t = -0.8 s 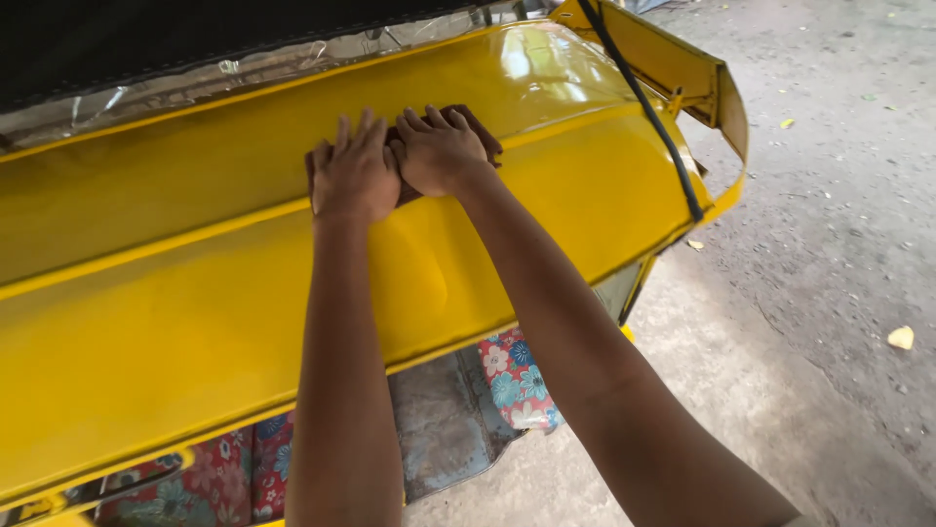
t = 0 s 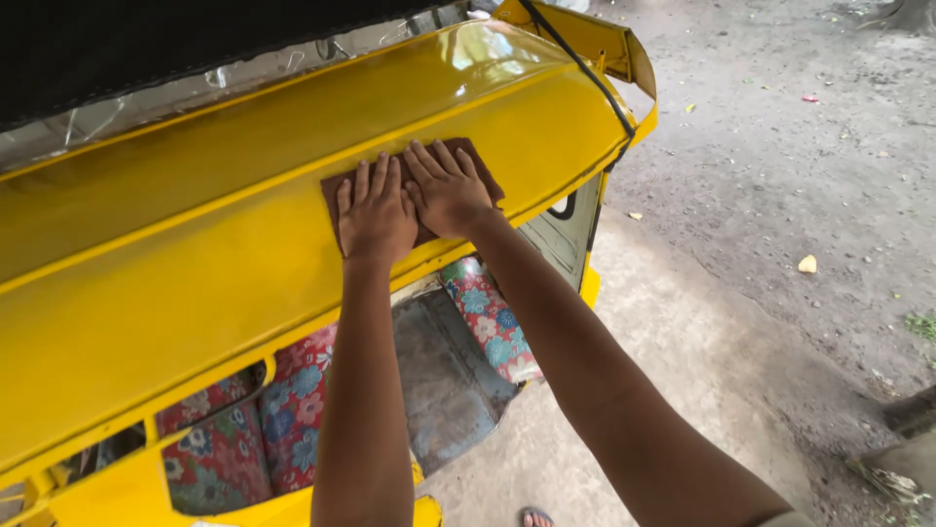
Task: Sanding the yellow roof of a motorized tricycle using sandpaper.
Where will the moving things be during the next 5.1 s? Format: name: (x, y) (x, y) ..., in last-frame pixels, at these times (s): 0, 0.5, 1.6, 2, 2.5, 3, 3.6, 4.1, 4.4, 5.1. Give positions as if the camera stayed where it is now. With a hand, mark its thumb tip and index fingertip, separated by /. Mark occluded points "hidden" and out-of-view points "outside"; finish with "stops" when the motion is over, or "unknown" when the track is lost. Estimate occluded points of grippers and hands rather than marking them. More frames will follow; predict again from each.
reddish-brown sandpaper sheet: (414, 196) (400, 120) (410, 194) (411, 193) (411, 192) (408, 196) (408, 195) (406, 185) (401, 143) (397, 139)
left hand: (405, 193)/(393, 159) (385, 112)/(378, 95) (362, 134)/(356, 96) (365, 131)/(360, 97) (264, 232)/(260, 207) (238, 270)/(238, 251) (352, 98)/(355, 85) (405, 139)/(402, 119) (391, 119)/(388, 109) (384, 123)/(370, 110)
right hand: (409, 190)/(409, 151) (391, 106)/(391, 89) (403, 181)/(398, 148) (409, 179)/(404, 146) (409, 181)/(404, 145) (405, 184)/(401, 149) (407, 182)/(403, 147) (409, 180)/(403, 144) (398, 131)/(394, 109) (395, 124)/(385, 105)

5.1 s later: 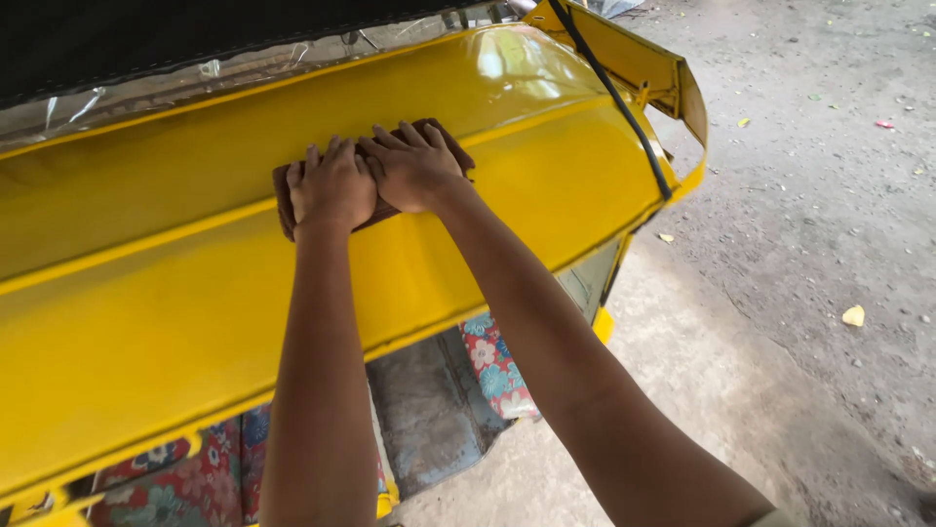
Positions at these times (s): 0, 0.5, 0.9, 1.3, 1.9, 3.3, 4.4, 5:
reddish-brown sandpaper sheet: (374, 177) (383, 291) (381, 239) (364, 156) (358, 229) (371, 165) (446, 143) (464, 172)
left hand: (359, 158)/(347, 137) (375, 272)/(363, 230) (370, 221)/(362, 182) (348, 142)/(343, 120) (341, 222)/(334, 181) (350, 156)/(339, 130) (433, 135)/(420, 108) (452, 163)/(439, 130)
right hand: (369, 163)/(363, 135) (383, 286)/(379, 237) (378, 231)/(376, 187) (361, 146)/(359, 119) (355, 225)/(353, 181) (361, 154)/(362, 125) (440, 131)/(436, 102) (462, 164)/(461, 125)

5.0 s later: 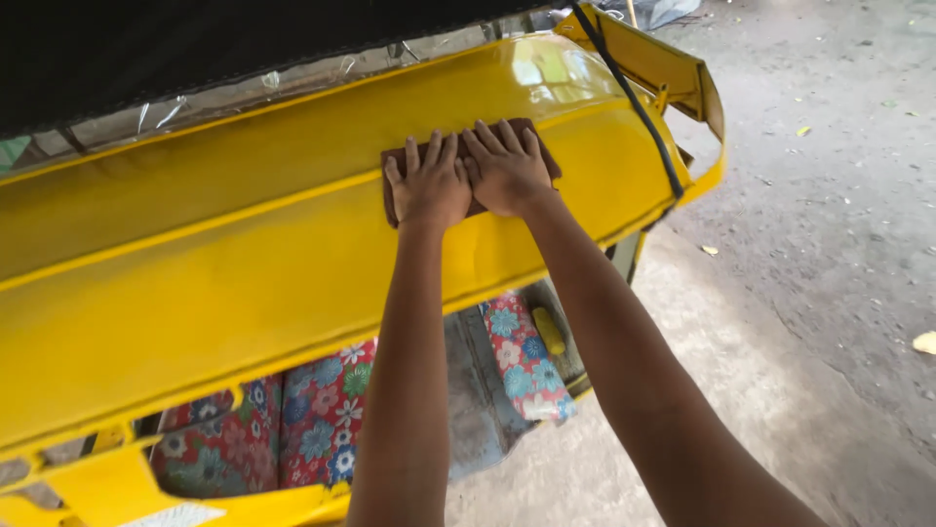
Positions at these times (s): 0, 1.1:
reddish-brown sandpaper sheet: (469, 173) (483, 131)
left hand: (458, 164)/(449, 135) (472, 119)/(465, 98)
right hand: (466, 165)/(469, 130) (482, 119)/(480, 96)

